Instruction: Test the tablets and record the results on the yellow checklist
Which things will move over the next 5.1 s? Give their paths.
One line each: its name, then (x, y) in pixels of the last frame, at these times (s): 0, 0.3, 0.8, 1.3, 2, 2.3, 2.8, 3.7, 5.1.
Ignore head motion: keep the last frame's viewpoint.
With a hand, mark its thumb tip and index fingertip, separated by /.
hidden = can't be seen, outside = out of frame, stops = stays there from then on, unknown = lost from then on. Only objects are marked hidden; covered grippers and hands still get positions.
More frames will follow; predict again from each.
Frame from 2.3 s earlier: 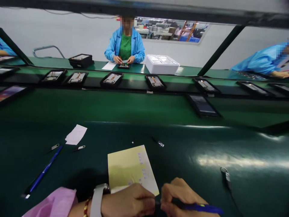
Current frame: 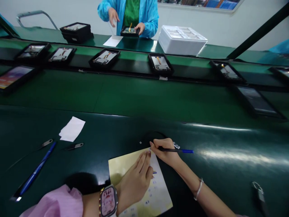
black pen with blue end: (173, 150) (172, 150) (172, 151) (172, 150) (173, 150) (174, 149) (173, 149) (174, 149) (175, 156)
right hand: (151, 142)/(163, 150) (152, 143)/(164, 150) (153, 144)/(163, 151) (152, 144)/(163, 151) (153, 144)/(164, 151) (153, 143)/(164, 150) (154, 143)/(165, 150) (155, 143)/(166, 150) (154, 150)/(166, 157)

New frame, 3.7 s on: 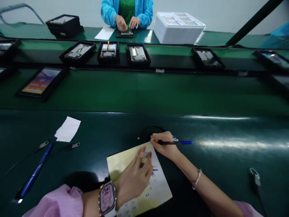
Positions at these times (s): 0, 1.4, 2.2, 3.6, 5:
black pen with blue end: (172, 143) (173, 149) (172, 150) (173, 148) (178, 156)
right hand: (152, 138)/(164, 144) (152, 145)/(164, 151) (152, 146)/(163, 150) (153, 144)/(164, 149) (154, 149)/(166, 156)

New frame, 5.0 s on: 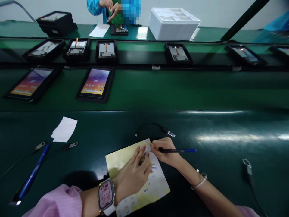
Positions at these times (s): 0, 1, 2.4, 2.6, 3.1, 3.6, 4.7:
black pen with blue end: (174, 151) (174, 151) (175, 150) (176, 150) (175, 151) (174, 150) outside
left hand: (151, 169)/(150, 160) (150, 169)/(150, 159) (150, 169)/(150, 159) (149, 168)/(150, 159) (150, 169)/(150, 158) (150, 168)/(149, 158) (136, 190)/(134, 189)
right hand: (151, 145)/(163, 152) (152, 145)/(164, 152) (153, 144)/(165, 151) (153, 144)/(166, 151) (152, 145)/(165, 151) (152, 144)/(166, 151) (139, 205)/(115, 180)

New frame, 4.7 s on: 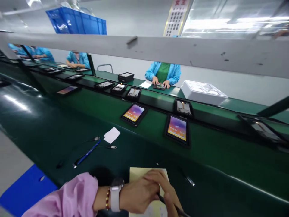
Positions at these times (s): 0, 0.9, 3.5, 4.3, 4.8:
yellow checklist sheet: (148, 193) (151, 176) hidden (133, 66) (133, 66)
black pen with blue end: (174, 207) hidden outside (222, 216) (234, 206)
black tablet with lit screen: (177, 128) (177, 128) (188, 155) (169, 208) (172, 213)
small metal magnet: (132, 41) (127, 48) hidden (136, 41) (136, 41)
left hand: (156, 196)/(154, 197) (134, 170)/(135, 165) (197, 155)/(176, 142) (175, 199)/(167, 172) (180, 203)/(169, 172)
right hand: (164, 192)/(147, 175) (126, 42)/(120, 39) outside (223, 216)/(206, 205) (226, 200)/(206, 189)

